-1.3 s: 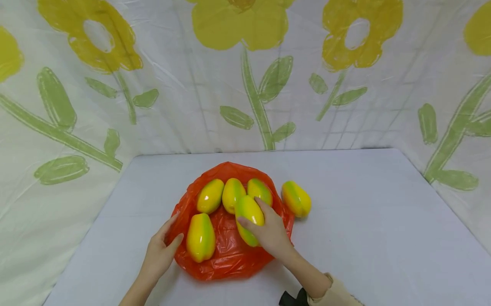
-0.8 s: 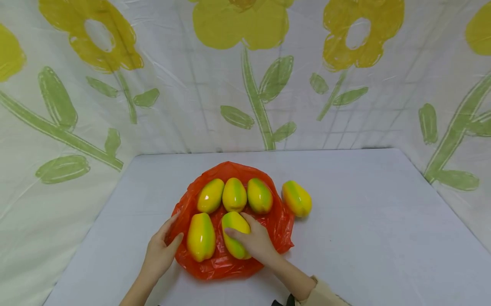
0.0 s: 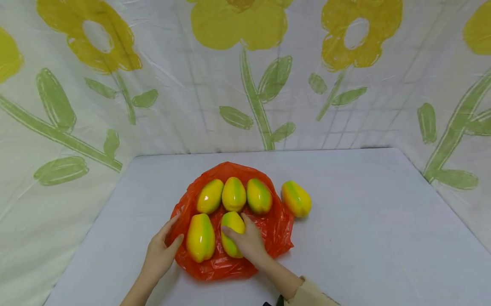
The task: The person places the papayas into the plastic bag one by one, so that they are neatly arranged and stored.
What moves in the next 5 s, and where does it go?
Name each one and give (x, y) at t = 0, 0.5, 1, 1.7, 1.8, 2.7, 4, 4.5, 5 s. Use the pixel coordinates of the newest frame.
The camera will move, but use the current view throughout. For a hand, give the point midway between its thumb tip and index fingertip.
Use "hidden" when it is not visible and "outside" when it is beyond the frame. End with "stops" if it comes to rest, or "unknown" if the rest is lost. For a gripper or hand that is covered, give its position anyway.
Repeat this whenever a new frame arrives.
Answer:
right hand: (230, 220) (226, 218) (224, 222) (234, 213) (237, 210) (276, 186) (292, 187) stops

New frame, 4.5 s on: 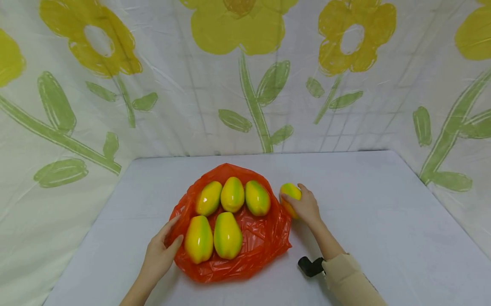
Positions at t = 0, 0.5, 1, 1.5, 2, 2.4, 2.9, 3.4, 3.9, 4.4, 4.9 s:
yellow-green papaya: (293, 201) (293, 200) (295, 201) (298, 195) (294, 195) (280, 203) (256, 224) (256, 230) (264, 237) (264, 234) (261, 231)
right hand: (289, 190) (288, 191) (292, 191) (296, 184) (292, 184) (275, 190) (251, 210) (250, 216) (257, 222) stops

